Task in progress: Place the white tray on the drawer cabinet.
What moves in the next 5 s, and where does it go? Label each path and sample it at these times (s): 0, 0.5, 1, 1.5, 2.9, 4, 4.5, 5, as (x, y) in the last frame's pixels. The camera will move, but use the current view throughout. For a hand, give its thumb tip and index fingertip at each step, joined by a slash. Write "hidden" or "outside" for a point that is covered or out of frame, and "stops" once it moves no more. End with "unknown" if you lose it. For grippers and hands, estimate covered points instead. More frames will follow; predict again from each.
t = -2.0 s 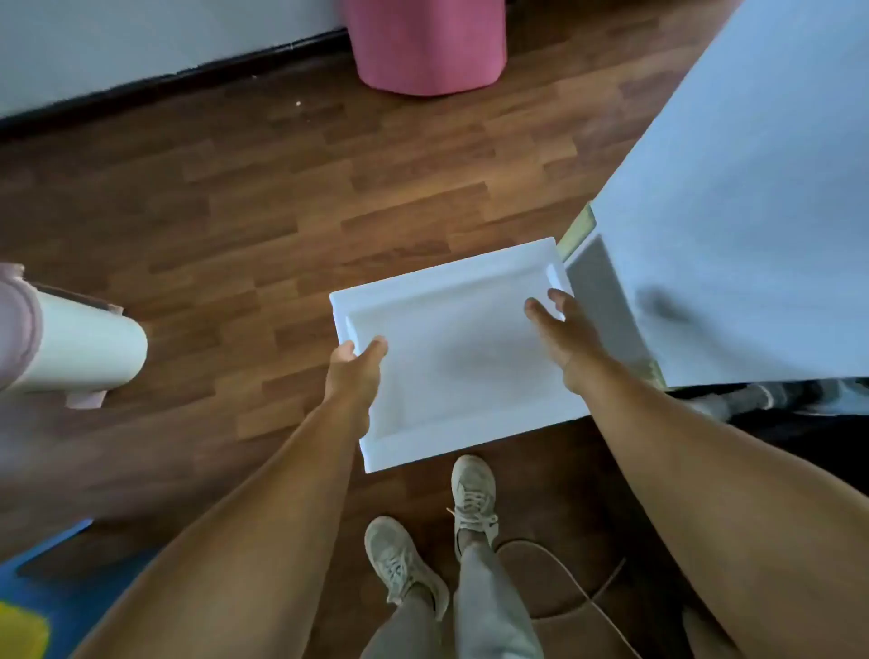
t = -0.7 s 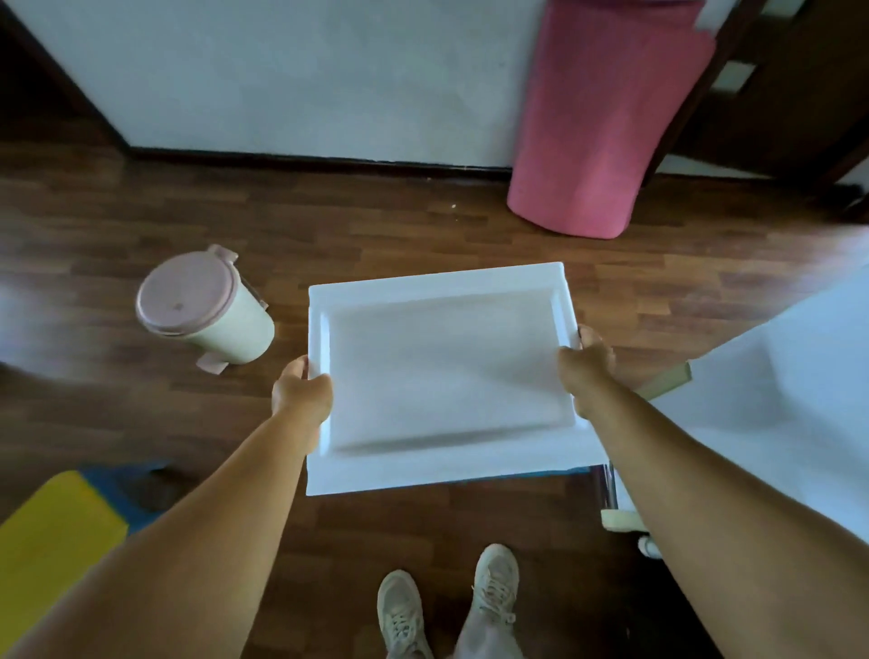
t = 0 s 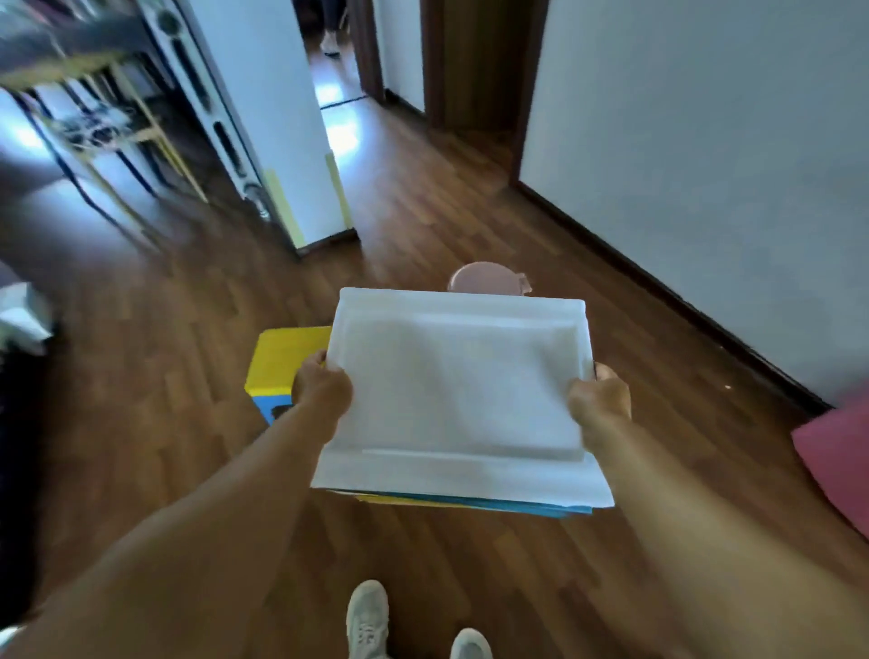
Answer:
white plastic drawer cabinet with tray-like top: (462, 397) (182, 474) outside outside hidden hidden hidden hidden
left hand: (332, 372)/(337, 351) outside outside unknown
right hand: (579, 384)/(576, 367) (279, 384)/(271, 365) outside outside unknown

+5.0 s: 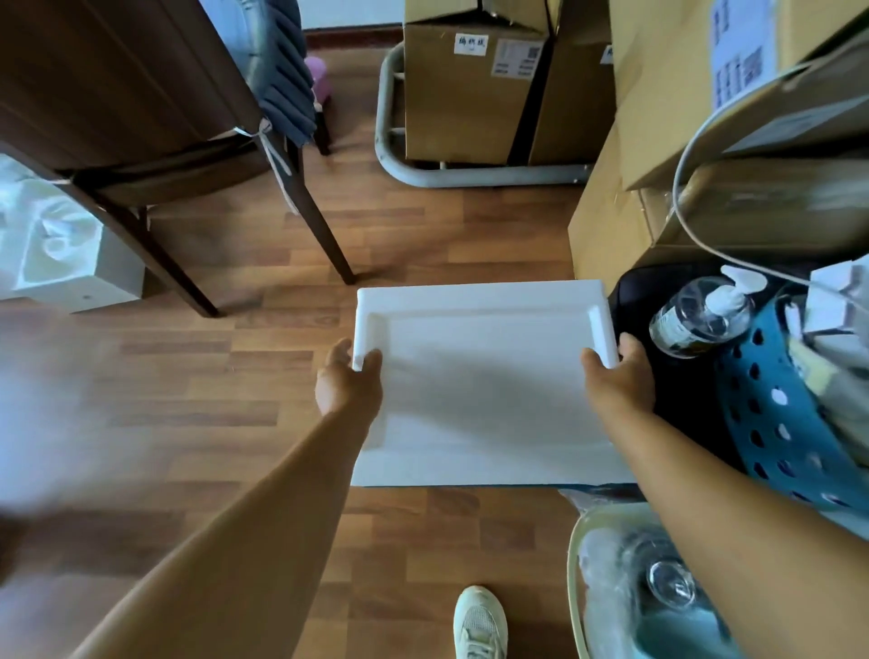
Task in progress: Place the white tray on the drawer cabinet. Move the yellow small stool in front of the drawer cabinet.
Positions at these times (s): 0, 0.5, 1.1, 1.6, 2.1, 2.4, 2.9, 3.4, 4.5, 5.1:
white plastic drawer cabinet with tray-like top: (486, 383) (493, 495) (493, 495) (493, 495) hidden hidden hidden hidden hidden hidden
left hand: (370, 346)/(348, 337) (309, 125)/(341, 153) unknown
right hand: (588, 350)/(616, 334) (656, 87)/(594, 142) unknown

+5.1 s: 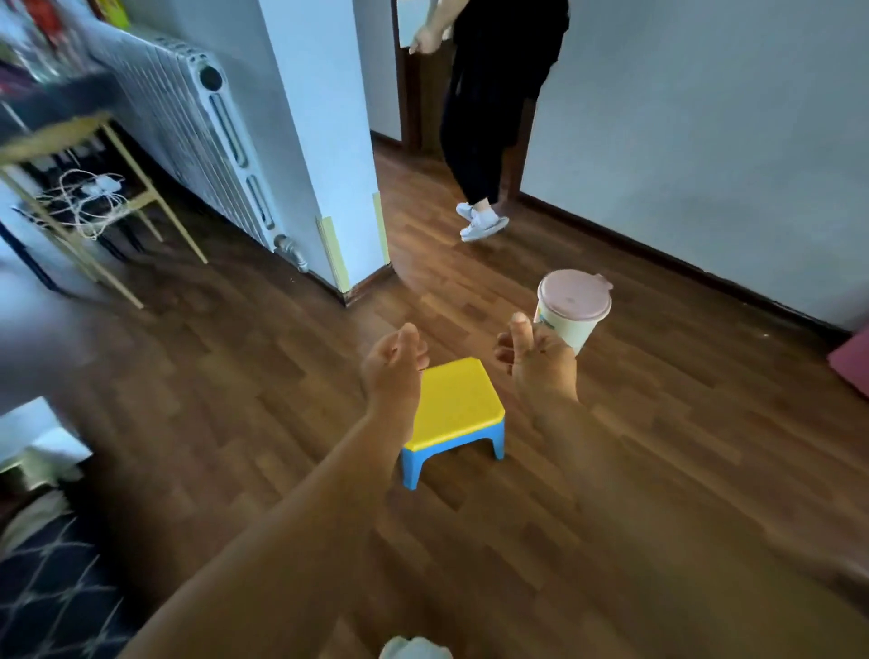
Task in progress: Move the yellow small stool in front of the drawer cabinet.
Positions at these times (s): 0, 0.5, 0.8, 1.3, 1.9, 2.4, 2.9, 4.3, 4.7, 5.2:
small yellow stool with blue legs: (449, 408) (449, 408) (449, 408) (446, 405) (444, 416) (435, 397) (392, 348) hidden hidden hidden
left hand: (408, 327)/(420, 338) (418, 290)/(424, 297) (417, 312)/(414, 322) (416, 378)/(394, 388) (411, 403)/(386, 408) (399, 384)/(374, 389) (345, 339)/(311, 357) unknown
right hand: (515, 314)/(500, 345) (483, 261)/(479, 286) (473, 298)/(472, 311) (467, 369)/(483, 365) (470, 380)/(485, 374) (463, 357)/(481, 350) (424, 292)/(441, 282) unknown

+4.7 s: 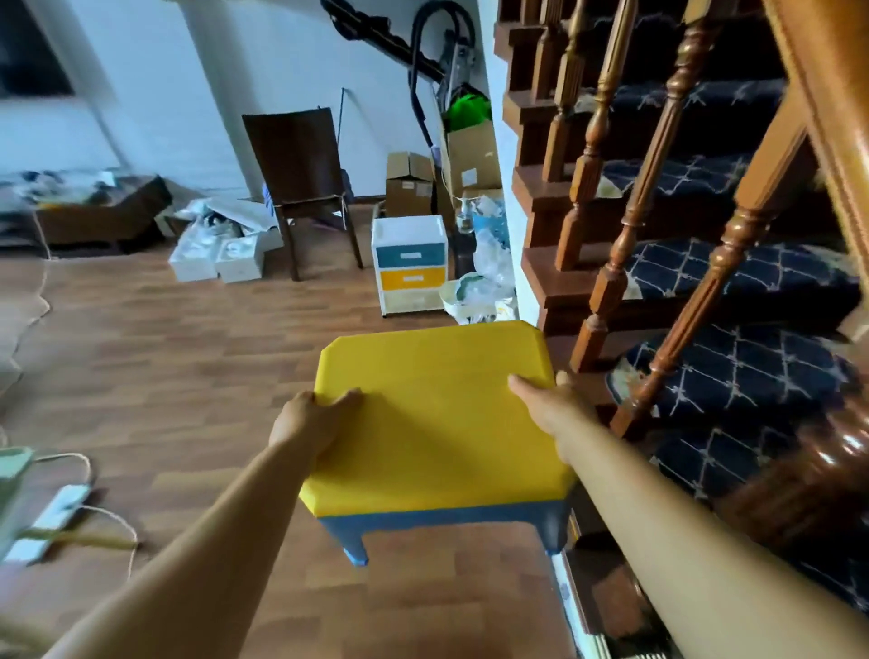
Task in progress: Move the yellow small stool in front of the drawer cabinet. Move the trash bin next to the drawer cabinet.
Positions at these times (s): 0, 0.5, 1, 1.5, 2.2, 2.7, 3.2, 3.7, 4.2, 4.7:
small yellow stool with blue legs: (437, 421) (375, 306) (371, 248) (381, 254) (395, 301) (394, 301) (405, 301) (405, 301) hidden hidden
left hand: (356, 386)/(325, 395) (323, 295)/(305, 310) (335, 244)/(318, 256) (354, 254)/(339, 261) (372, 303)/(362, 303) (374, 303)/(364, 303) (391, 221)/(388, 222) (418, 116)/(417, 114) (450, 50)/(451, 47) (551, 42)/(558, 38)
right hand: (511, 368)/(551, 371) (423, 277)/(451, 284) (408, 234)/(426, 241) (411, 251)/(423, 256) (420, 303)/(433, 304) (415, 304)/(433, 301) (408, 216)/(404, 225) (431, 115)/(423, 121) (472, 51)/(465, 60) (575, 40)/(562, 54)

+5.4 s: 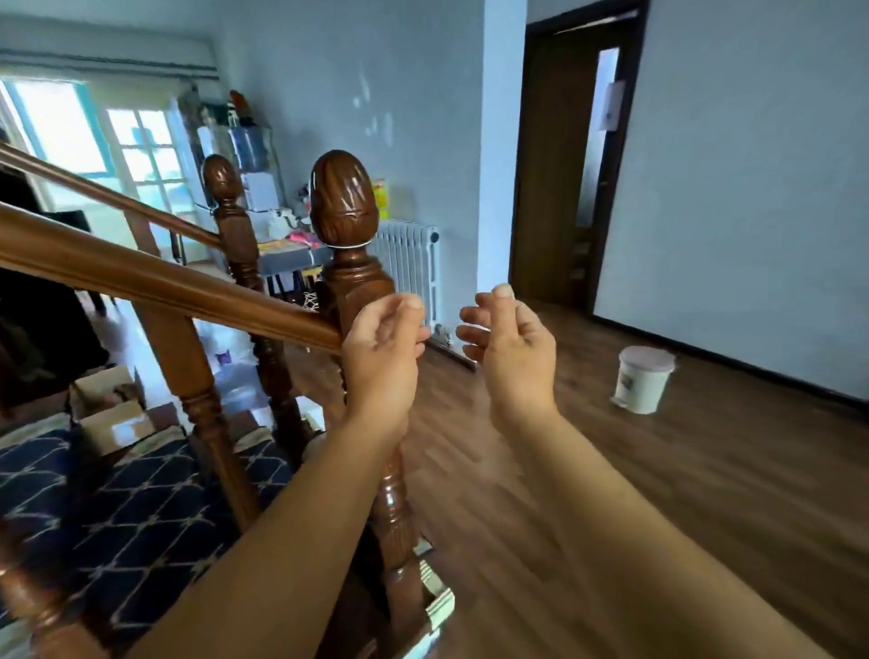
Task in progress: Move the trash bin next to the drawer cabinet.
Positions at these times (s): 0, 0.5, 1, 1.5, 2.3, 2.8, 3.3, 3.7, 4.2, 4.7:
cream pedal trash bin with pink lid: (644, 378) (644, 378) (644, 378) (644, 378) (644, 378) (644, 378) (644, 378) (644, 378) (652, 361) (647, 342)
left hand: (411, 296)/(414, 292) (585, 293)/(583, 302) (612, 268)/(614, 274) (643, 237)/(645, 241) (678, 228)/(680, 231) (679, 234)/(680, 236) (678, 263)/(677, 266) (649, 314)/(646, 320) (639, 355)/(623, 359) (632, 337)/(618, 339)
right hand: (498, 286)/(470, 306) (638, 294)/(615, 306) (659, 277)/(640, 289) (685, 243)/(672, 253) (709, 228)/(701, 237) (702, 237)/(696, 244) (695, 260)/(690, 266) (671, 312)/(672, 319) (661, 353)/(667, 351) (657, 335)/(667, 333)

